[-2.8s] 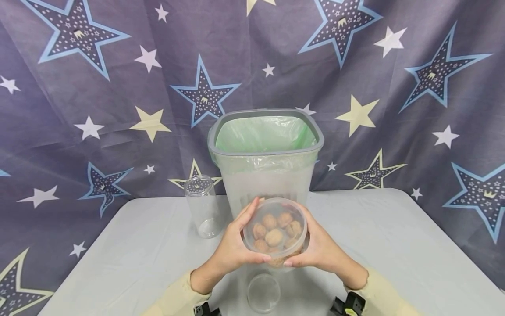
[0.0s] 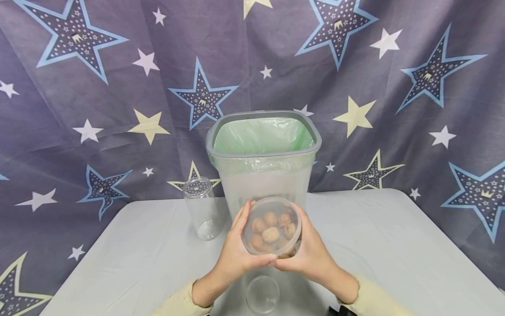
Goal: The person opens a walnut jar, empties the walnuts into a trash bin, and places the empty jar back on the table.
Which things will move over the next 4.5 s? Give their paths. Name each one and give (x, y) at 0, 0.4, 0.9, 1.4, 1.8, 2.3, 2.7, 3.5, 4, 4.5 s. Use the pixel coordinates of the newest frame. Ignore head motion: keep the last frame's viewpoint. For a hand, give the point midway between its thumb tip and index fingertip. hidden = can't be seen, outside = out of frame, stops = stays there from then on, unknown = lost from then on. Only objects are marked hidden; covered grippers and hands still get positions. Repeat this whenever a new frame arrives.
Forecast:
clear lidded plastic jar of walnuts: (272, 230) (271, 228) (272, 228) (278, 229) (278, 238) (277, 254) (275, 258) (277, 257) (280, 252) (282, 240)
left hand: (257, 225) (257, 222) (258, 224) (256, 227) (249, 227) (251, 233) (252, 236) (254, 238) (256, 237) (260, 234)
right hand: (272, 228) (271, 228) (273, 229) (281, 228) (282, 236) (282, 249) (280, 250) (282, 250) (284, 247) (284, 238)

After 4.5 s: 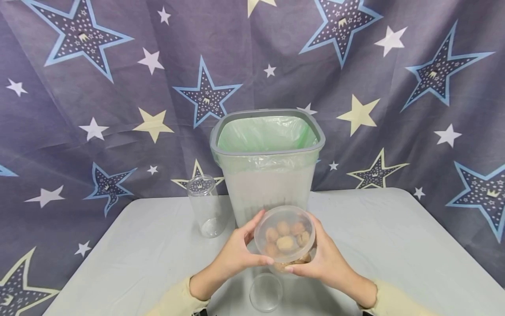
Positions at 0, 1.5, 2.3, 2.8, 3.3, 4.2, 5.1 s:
clear lidded plastic jar of walnuts: (285, 238) (285, 233) (279, 252) (279, 261) (279, 262) (280, 263) (285, 255)
left hand: (264, 232) (261, 233) (252, 232) (256, 238) (256, 240) (256, 243) (260, 241)
right hand: (287, 236) (286, 233) (285, 248) (285, 252) (285, 254) (286, 255) (289, 251)

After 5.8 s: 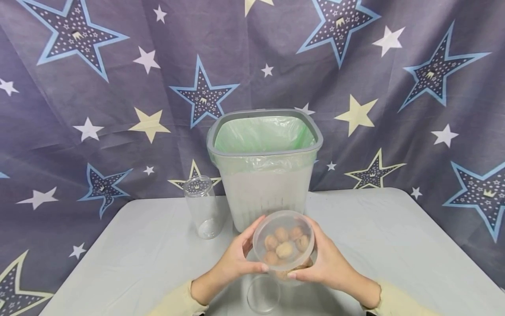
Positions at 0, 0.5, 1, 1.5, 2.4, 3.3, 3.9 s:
clear lidded plastic jar of walnuts: (284, 245) (285, 239) (284, 236) (288, 239) (284, 260) (283, 265) (285, 260)
left hand: (261, 237) (263, 236) (263, 237) (261, 237) (259, 244) stops
right hand: (287, 241) (286, 238) (284, 235) (288, 238) (287, 254) stops

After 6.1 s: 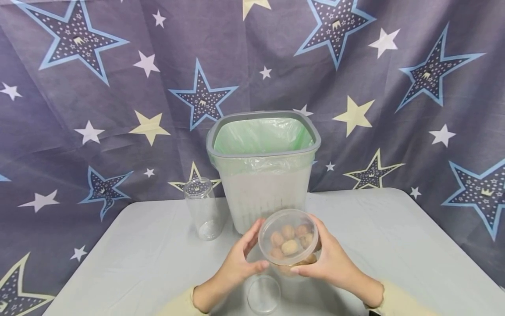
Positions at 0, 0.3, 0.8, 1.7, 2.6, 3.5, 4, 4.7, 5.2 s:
clear lidded plastic jar of walnuts: (289, 241) (287, 248) (283, 260) (283, 265) (285, 257) (287, 246) (287, 241) (285, 249) (283, 261)
left hand: (259, 236) (254, 233) (255, 238) (259, 247) (262, 243) (266, 237) (267, 236) (257, 237) (257, 244)
right hand: (291, 239) (291, 244) (287, 252) (287, 256) (289, 250) (289, 240) (288, 238) (290, 244) (288, 254)

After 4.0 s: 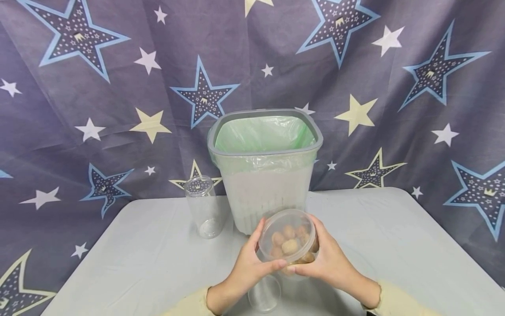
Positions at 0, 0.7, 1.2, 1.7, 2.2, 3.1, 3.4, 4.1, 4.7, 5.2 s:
clear lidded plastic jar of walnuts: (288, 241) (287, 248) (284, 260) (284, 263) (284, 264) (284, 254) (283, 248) (285, 239) stops
left hand: (268, 235) (258, 236) (258, 243) (260, 244) (261, 246) (262, 242) (261, 239) (266, 235) stops
right hand: (290, 237) (292, 243) (289, 253) stops

